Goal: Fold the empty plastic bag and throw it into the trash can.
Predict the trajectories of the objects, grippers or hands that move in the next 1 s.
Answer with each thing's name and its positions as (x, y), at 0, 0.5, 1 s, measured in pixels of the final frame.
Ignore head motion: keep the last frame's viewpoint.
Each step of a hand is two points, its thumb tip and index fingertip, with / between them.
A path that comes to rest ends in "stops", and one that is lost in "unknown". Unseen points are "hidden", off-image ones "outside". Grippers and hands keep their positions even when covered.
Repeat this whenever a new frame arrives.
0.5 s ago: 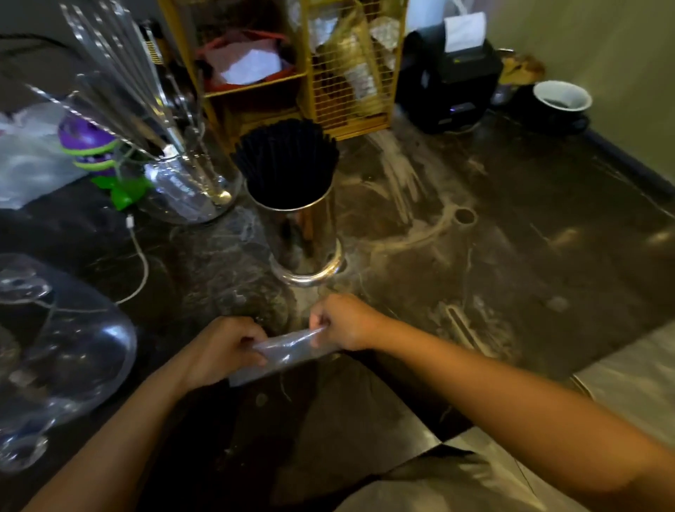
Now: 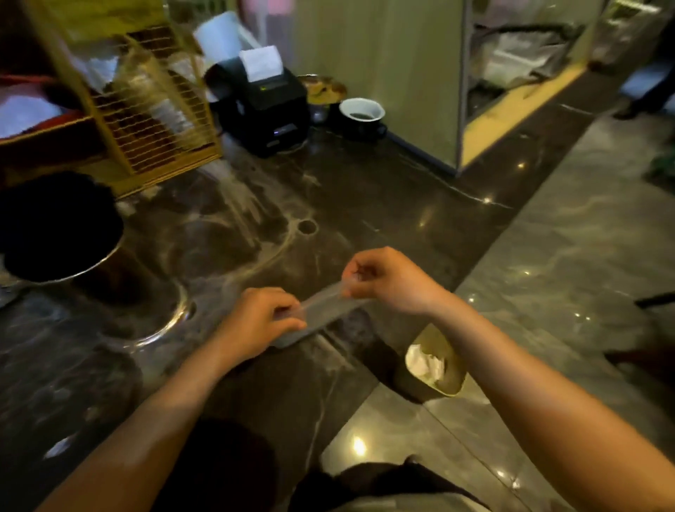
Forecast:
folded clear plastic bag: (321, 311) (551, 294) (521, 324)
left hand: (305, 326)/(300, 316) (524, 304)/(508, 303) (479, 335)/(471, 312)
right hand: (341, 292)/(338, 286) (573, 278)/(573, 276) (533, 318)/(530, 324)

